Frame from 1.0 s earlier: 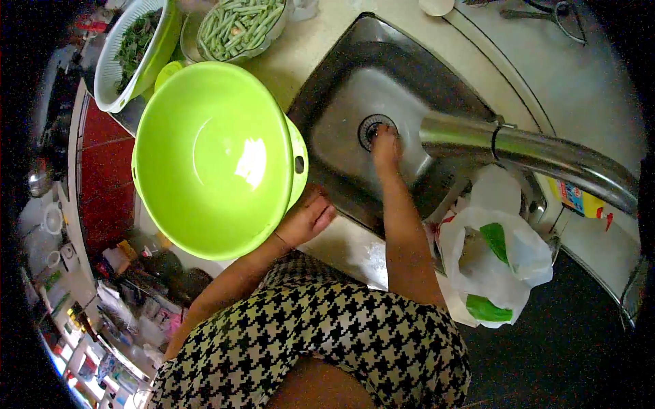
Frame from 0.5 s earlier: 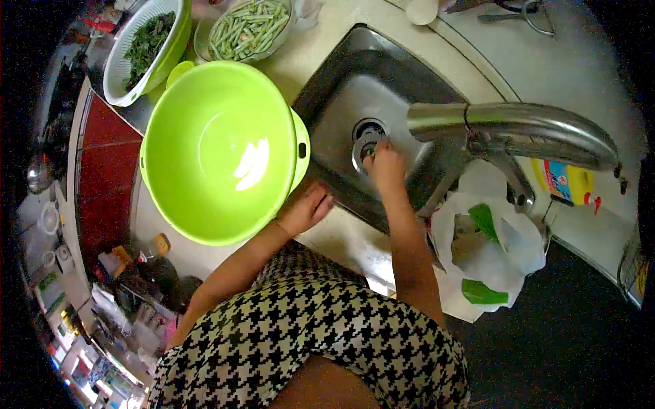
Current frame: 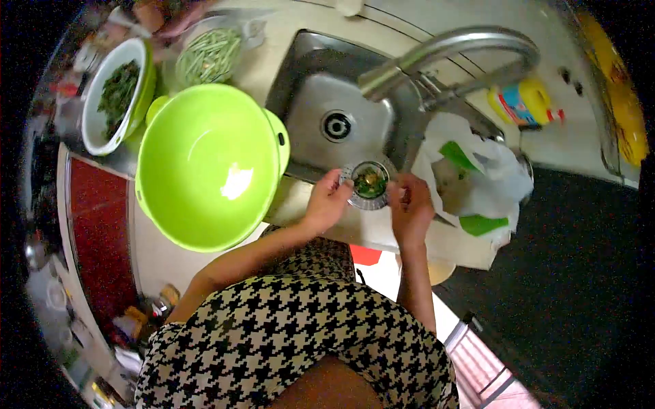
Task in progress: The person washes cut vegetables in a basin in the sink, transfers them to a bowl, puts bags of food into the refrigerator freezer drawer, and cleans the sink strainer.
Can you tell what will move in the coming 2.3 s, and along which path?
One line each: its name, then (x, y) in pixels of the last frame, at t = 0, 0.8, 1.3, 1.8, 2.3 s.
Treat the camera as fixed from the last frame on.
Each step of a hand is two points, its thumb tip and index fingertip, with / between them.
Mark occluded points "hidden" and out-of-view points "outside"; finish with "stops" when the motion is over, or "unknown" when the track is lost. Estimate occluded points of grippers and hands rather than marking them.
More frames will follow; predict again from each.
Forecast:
metal sink strainer: (368, 184) (465, 174) (447, 204) (464, 222) (470, 219)
white plastic bag with green handles: (473, 185) (472, 174) (462, 192) (469, 197) (467, 194)
left hand: (350, 184)/(352, 183) (463, 150)/(467, 139) (459, 149)/(457, 151) (471, 167)/(466, 144) (410, 208)/(411, 172)
right hand: (393, 186)/(403, 176) (475, 183)/(478, 179) (458, 226)/(458, 223) (469, 237)/(470, 237) (473, 241)/(472, 243)

